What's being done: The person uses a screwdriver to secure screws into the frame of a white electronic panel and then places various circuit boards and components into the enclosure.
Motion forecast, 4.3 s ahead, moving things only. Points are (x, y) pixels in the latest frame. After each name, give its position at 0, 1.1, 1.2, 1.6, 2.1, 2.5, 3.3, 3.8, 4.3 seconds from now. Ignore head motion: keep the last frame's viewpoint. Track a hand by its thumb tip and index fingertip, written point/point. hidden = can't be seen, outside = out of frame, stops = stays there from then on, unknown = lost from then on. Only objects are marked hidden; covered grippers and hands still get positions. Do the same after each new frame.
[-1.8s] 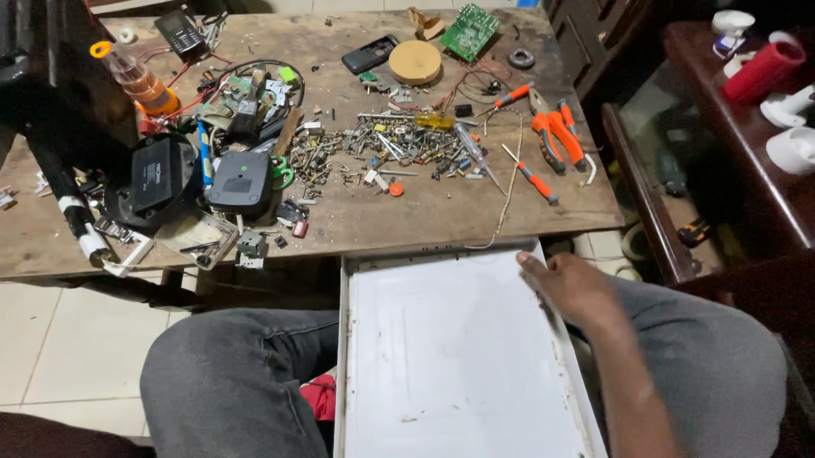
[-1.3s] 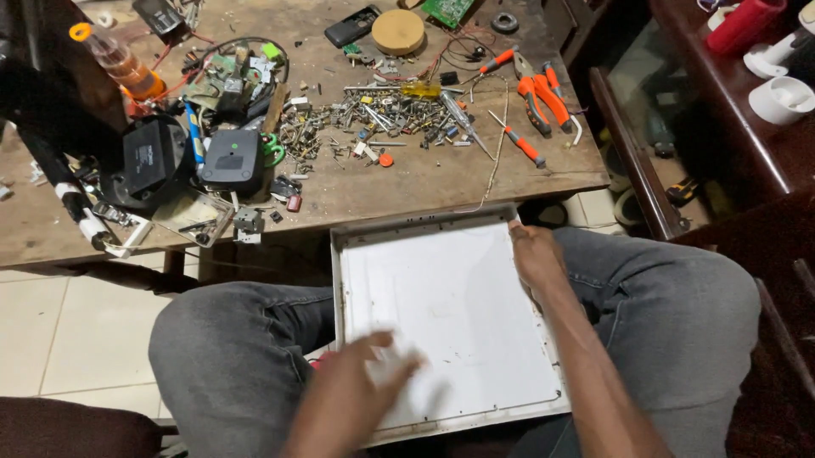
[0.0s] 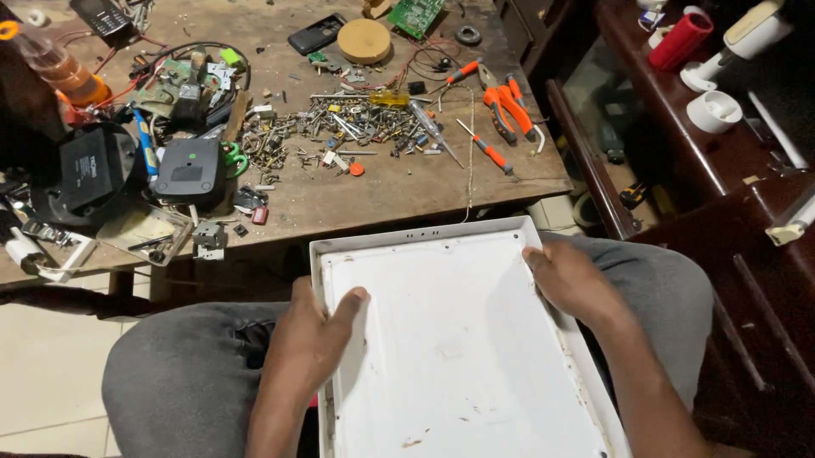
white square panel enclosure: (458, 363) (433, 351) (432, 349) (431, 338) (434, 345) (436, 343) stops
left hand: (358, 289)/(326, 307) (349, 273)/(289, 237) (349, 274)/(288, 237) (355, 270)/(299, 228) (408, 252)/(374, 219) (403, 254)/(395, 223) (429, 247)/(404, 229) (436, 234)/(403, 228) (436, 237)/(405, 228)
right hand: (527, 250)/(548, 276) (435, 166)/(413, 158) (419, 164)/(408, 156) (419, 165)/(421, 161) (426, 149)/(428, 148) (455, 218)/(455, 215) (465, 235)/(444, 224) (467, 233)/(452, 228) (466, 234)/(463, 234)

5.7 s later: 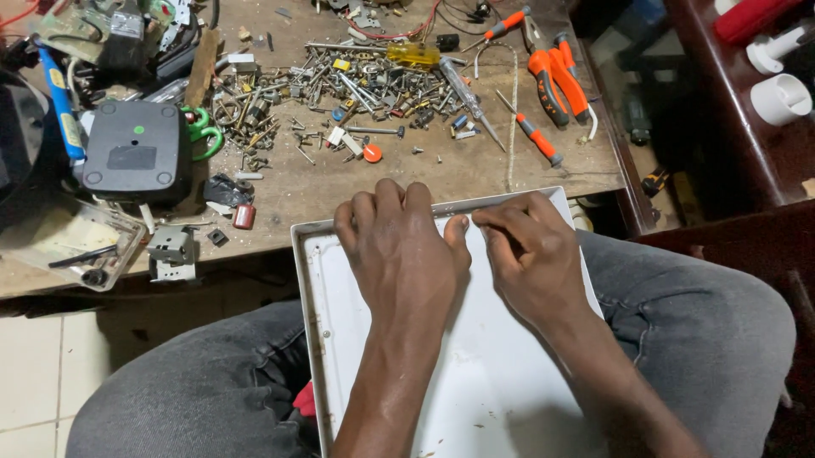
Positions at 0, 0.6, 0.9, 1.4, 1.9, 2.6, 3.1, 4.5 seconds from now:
small orange and grey screwdriver: (532, 132) (537, 123) (537, 171) (537, 174) (584, 185) (529, 213) (501, 219) (504, 229)
left hand: (457, 223)/(424, 210) (448, 225)/(439, 206) (457, 221)/(453, 205) (453, 227)/(467, 190) (485, 223)/(472, 218) (471, 234)/(461, 201) (454, 230)/(436, 206) (451, 227)/(431, 209)
right hand: (494, 225)/(476, 213) (541, 139)/(551, 135) (539, 147)/(532, 164) (540, 136)/(528, 163) (578, 113)/(556, 142) (494, 212)/(511, 233) (491, 225)/(488, 225) (485, 228)/(474, 210)

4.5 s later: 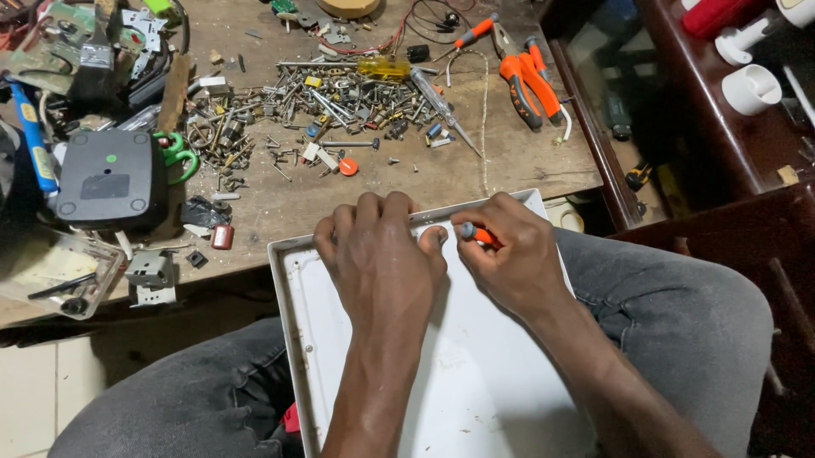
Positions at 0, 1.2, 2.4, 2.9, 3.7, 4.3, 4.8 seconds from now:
small orange and grey screwdriver: (480, 235) (488, 229) (499, 200) stops
left hand: (433, 235)/(411, 219) (436, 233)/(410, 214) (445, 228)/(409, 215) stops
right hand: (466, 234)/(454, 217) (464, 224)/(460, 218) (505, 179)/(492, 192) (509, 182)/(495, 191) (512, 187)/(495, 200) (504, 181)/(497, 196) (474, 206)/(473, 196)

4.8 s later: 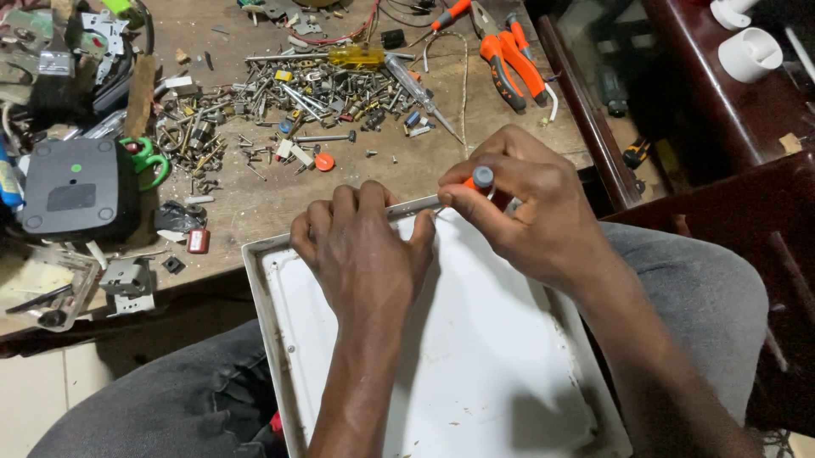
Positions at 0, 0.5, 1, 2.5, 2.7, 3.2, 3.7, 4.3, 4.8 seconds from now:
white square panel enclosure: (432, 343) (432, 340) (424, 338) (439, 338) (439, 336) (442, 337) (445, 340) (442, 348) (443, 363)
small orange and grey screwdriver: (471, 186) (452, 190) (450, 185) (453, 182) (447, 178) (461, 173) (457, 192) (467, 122) (449, 176)
tiny metal screw: (437, 212) (434, 214) hidden hidden hidden hidden hidden hidden (419, 231)
left hand: (427, 217)/(387, 206) (420, 218)/(387, 208) (438, 205)/(444, 193) (455, 210)/(456, 185) (448, 195)/(454, 180) (462, 194)/(470, 195) (472, 203)/(451, 206) (432, 231)/(424, 183) (315, 289)/(256, 239)
right hand: (443, 192)/(443, 182) (450, 201)/(479, 201) (421, 187)/(487, 204) (442, 174)/(478, 185) (427, 190)/(474, 178) (441, 191)/(465, 162) (453, 215)/(446, 194) (433, 70)/(428, 79) (389, 136)/(386, 132)

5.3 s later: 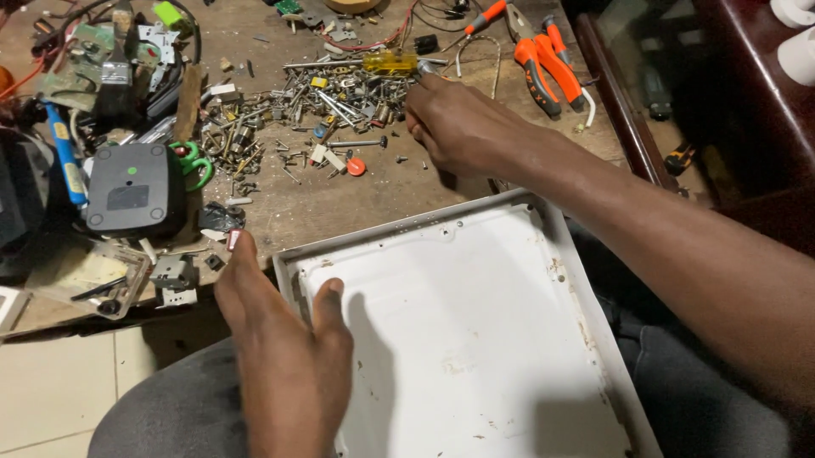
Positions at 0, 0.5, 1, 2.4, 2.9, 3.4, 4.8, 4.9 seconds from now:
white square panel enclosure: (458, 359) (453, 348) (452, 349) (446, 350) stops
small orange and grey screwdriver: (458, 222) (439, 271) hidden hidden hidden (367, 251) (272, 234) (271, 236)
tiny metal screw: hidden (329, 255) hidden (287, 250) (291, 252) (295, 254) (284, 254) (285, 253)
left hand: (326, 284)/(241, 236) (311, 293)/(288, 290) (296, 290)/(296, 295) (296, 286)/(295, 296) (294, 285)/(294, 299) (291, 266)/(282, 281) (284, 257)/(302, 283) (283, 255)/(305, 285)
right hand: (415, 123)/(422, 135) (329, 256)/(317, 257) (301, 273)/(306, 260) (296, 261)/(278, 242) (314, 261)/(304, 254) (349, 246)/(323, 254) (253, 225)/(271, 209) (253, 225)/(271, 208)

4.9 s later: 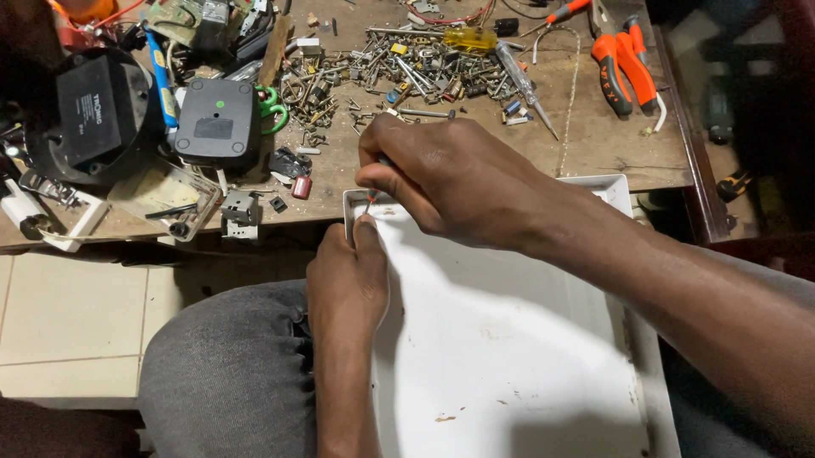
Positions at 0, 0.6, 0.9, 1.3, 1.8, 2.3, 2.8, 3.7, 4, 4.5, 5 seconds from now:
small orange and grey screwdriver: (374, 190) (355, 191) (342, 193) (339, 190) (336, 187) (333, 185) (357, 194) (358, 185) (445, 95) (612, 34) (597, 68)
tiny metal screw: (365, 214) hidden hidden hidden hidden hidden hidden hidden hidden (403, 216) (403, 216)
left hand: (360, 217)/(368, 251) (361, 239)/(345, 224) (341, 207)/(362, 206) (357, 214)/(339, 199) (354, 193)/(368, 180) (337, 204)/(349, 193) (365, 203)/(357, 185) (358, 208)/(357, 185) (419, 260)/(342, 187) (554, 293)/(524, 225) (543, 305)/(547, 234)
right hand: (363, 176)/(377, 164) (304, 223)/(368, 189) (390, 196)/(348, 186) (331, 197)/(342, 186) (381, 180)/(357, 173) (328, 203)/(346, 168) (406, 204)/(374, 192) (358, 198)/(368, 186) (436, 30)/(439, 56) outside/(545, 12) (577, 95)/(601, 89)

